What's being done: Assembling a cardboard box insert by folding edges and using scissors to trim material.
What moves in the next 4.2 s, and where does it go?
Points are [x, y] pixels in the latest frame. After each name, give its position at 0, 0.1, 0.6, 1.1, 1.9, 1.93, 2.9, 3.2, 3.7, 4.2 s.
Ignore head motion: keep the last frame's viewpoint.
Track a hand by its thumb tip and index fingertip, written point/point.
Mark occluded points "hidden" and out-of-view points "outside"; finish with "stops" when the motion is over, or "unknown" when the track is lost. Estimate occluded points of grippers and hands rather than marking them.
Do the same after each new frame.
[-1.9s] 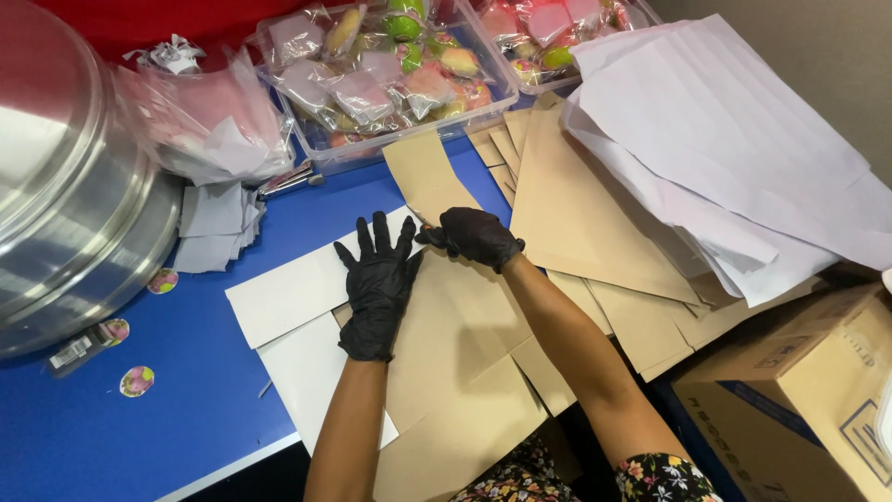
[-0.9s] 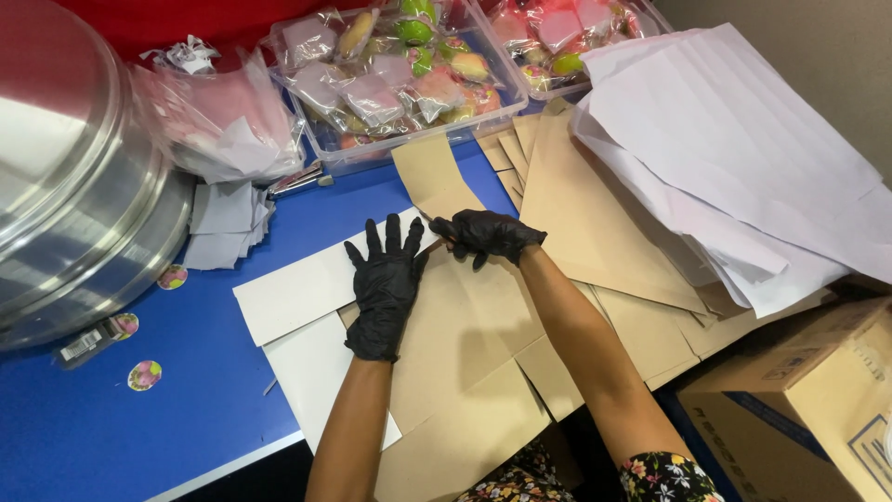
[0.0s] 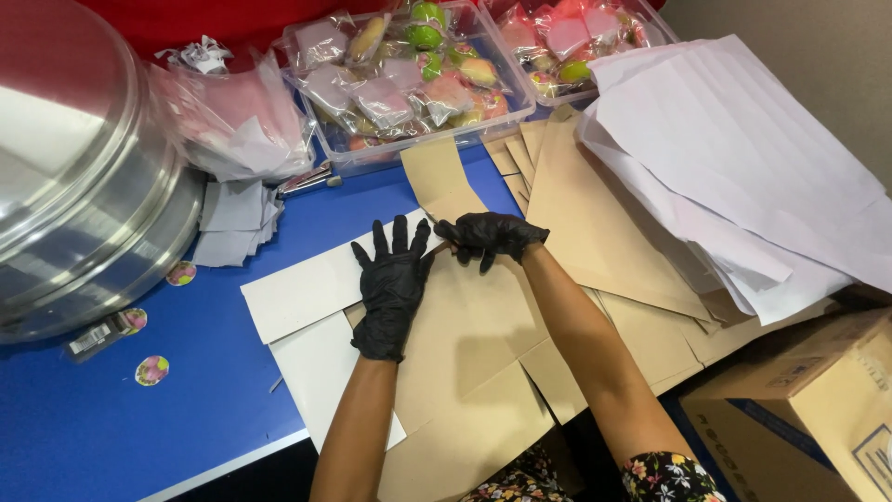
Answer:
orange-and-black scissors: [440, 227] [439, 226] [455, 232] [479, 192] [487, 193] [487, 192] [460, 233] [458, 234] [449, 233] [445, 231]
left hand: [433, 254]/[426, 225] [432, 253]/[426, 224] [434, 259]/[427, 229] [434, 223]/[428, 211] [401, 191]/[398, 194] [405, 194]/[404, 198] [422, 200]/[413, 206] [421, 199]/[418, 205] [423, 201]/[418, 205] [416, 193]/[408, 197]
right hand: [439, 235]/[451, 247] [439, 232]/[449, 244] [457, 236]/[462, 248] [473, 190]/[457, 200] [474, 193]/[465, 199] [475, 193]/[464, 199] [460, 257]/[474, 244] [454, 256]/[473, 243] [446, 253]/[470, 241] [442, 251]/[459, 239]

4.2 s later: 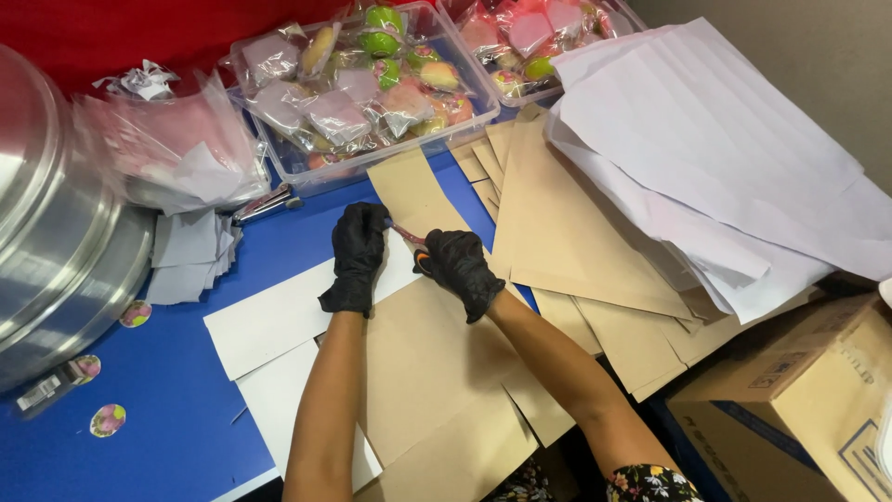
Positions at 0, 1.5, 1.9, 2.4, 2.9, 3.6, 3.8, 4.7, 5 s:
orange-and-black scissors: [417, 244] [526, 203] [530, 206] [546, 189] [553, 200] stops
brown-and-white cardboard box blank: [410, 349] [416, 348] [420, 353] [419, 353] [413, 354] [409, 377] [405, 376] stops
left hand: [382, 208]/[375, 212] [284, 230]/[271, 224] [346, 310]/[355, 272] [345, 311]/[351, 272] [345, 314]/[349, 275] [339, 335]/[338, 291] [353, 321]/[347, 285] [402, 298]/[391, 250] [408, 300]/[395, 254]
right hand: [417, 263]/[434, 249] [517, 217]/[533, 199] [532, 212]/[544, 204] [522, 195]/[531, 191] [417, 187]/[422, 151] [449, 248]/[435, 252] [413, 261]/[404, 247] [395, 289]/[389, 251] [416, 252]/[407, 248]

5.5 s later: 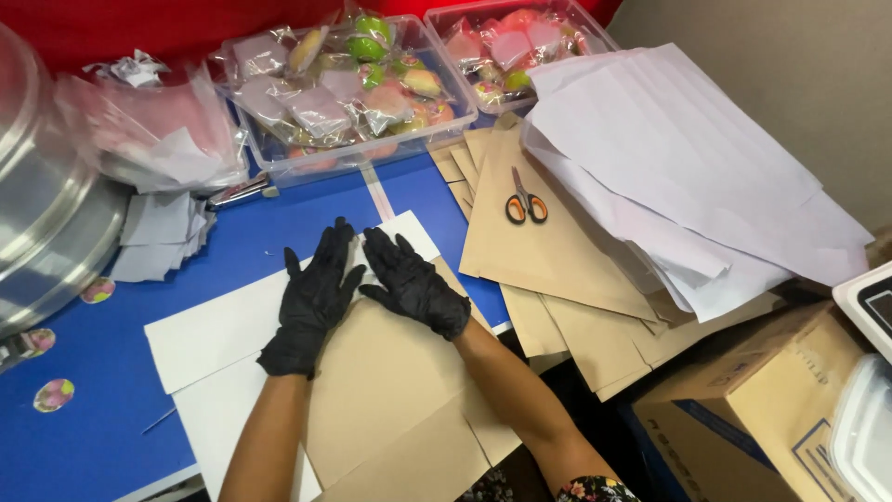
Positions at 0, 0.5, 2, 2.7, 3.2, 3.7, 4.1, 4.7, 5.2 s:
brown-and-white cardboard box blank: [369, 374] [369, 373] [342, 386] [336, 394] [370, 311] [373, 312] [371, 307] [369, 317] [372, 319]
left hand: [364, 268]/[354, 229] [365, 275]/[358, 238] [291, 267]/[277, 232] [268, 274]/[265, 252] [273, 284]/[251, 266] [294, 291]/[251, 258] [290, 294]/[262, 254] [288, 319]/[274, 270] [247, 283]/[259, 267]
right hand: [364, 291]/[361, 250] [354, 278]/[351, 232] [299, 338]/[285, 314] [328, 273]/[327, 256] [315, 210]/[306, 195] [315, 263]/[319, 224] [419, 214]/[433, 182] [411, 209]/[432, 180] [248, 256]/[236, 241]

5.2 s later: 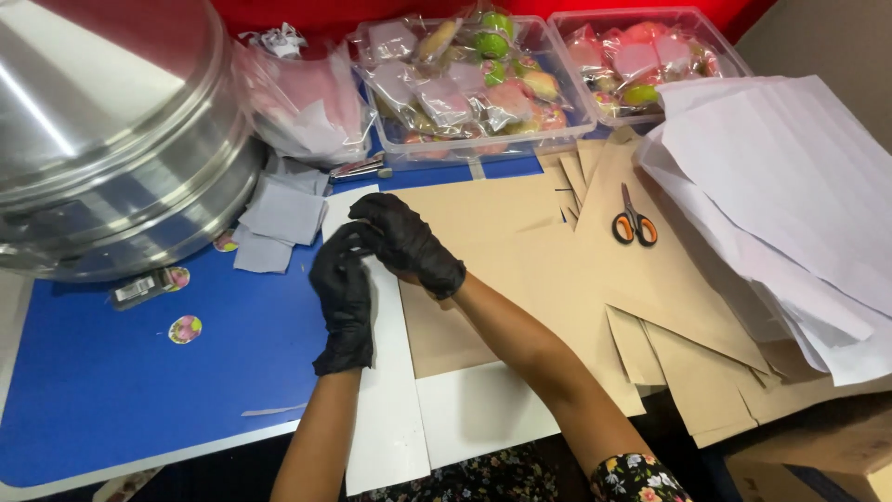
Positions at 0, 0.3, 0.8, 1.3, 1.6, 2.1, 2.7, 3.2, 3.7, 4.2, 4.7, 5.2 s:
stack of small white paper squares: [282, 216] [272, 217] [273, 213] [286, 199] [284, 196] [279, 191] [274, 192] [281, 184] [271, 213] [301, 220] [259, 221] [390, 210]
left hand: [354, 254]/[366, 241] [288, 255]/[249, 254] [284, 250]/[240, 245] [284, 241]/[260, 231] [297, 238]/[276, 228] [255, 240]/[270, 222] [257, 245]/[261, 219] [285, 225]/[289, 209] [273, 220]/[265, 210] [296, 218]/[274, 225] [249, 211]/[237, 208] [395, 208]/[372, 189]
right hand: [359, 228]/[350, 212] [326, 254]/[303, 230] [310, 252]/[293, 217] [298, 244]/[292, 199] [291, 232]/[293, 197] [304, 220]/[294, 198] [291, 212]/[291, 192] [304, 209]/[291, 185] [312, 251]/[285, 230] [315, 187]/[324, 163] [288, 171]/[302, 138] [414, 181]/[406, 155]

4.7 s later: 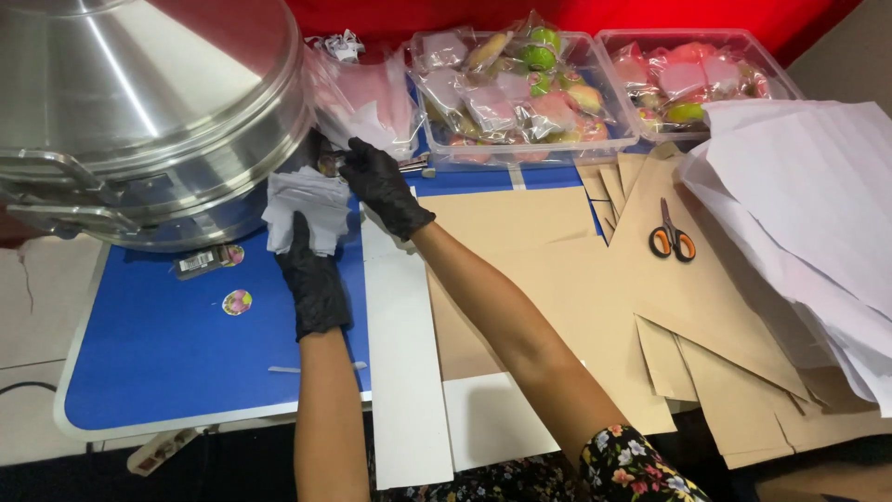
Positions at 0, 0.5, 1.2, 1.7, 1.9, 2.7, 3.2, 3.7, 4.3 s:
stack of small white paper squares: [307, 208] [422, 205] [472, 219] [505, 228] [508, 223] [684, 259] [702, 272] [703, 257] [706, 243]
pile of large white paper sheets: [817, 234] [817, 234] [817, 234] [817, 234] [817, 234] [854, 222] [849, 225] [855, 218] [863, 212]
left hand: [295, 201]/[283, 199] [430, 209]/[409, 190] [469, 228]/[448, 201] [503, 233]/[473, 218] [504, 227]/[483, 211] [681, 258]/[647, 227] [718, 275]/[681, 244] [700, 254]/[663, 224] [711, 247]/[675, 223]
right hand: [332, 166]/[348, 136] [452, 182]/[446, 157] [490, 233]/[512, 184] [527, 238]/[539, 213] [617, 256]/[641, 187] [786, 276]/[789, 233] [775, 316]/[771, 239] [778, 285]/[775, 245] [791, 258]/[791, 217]

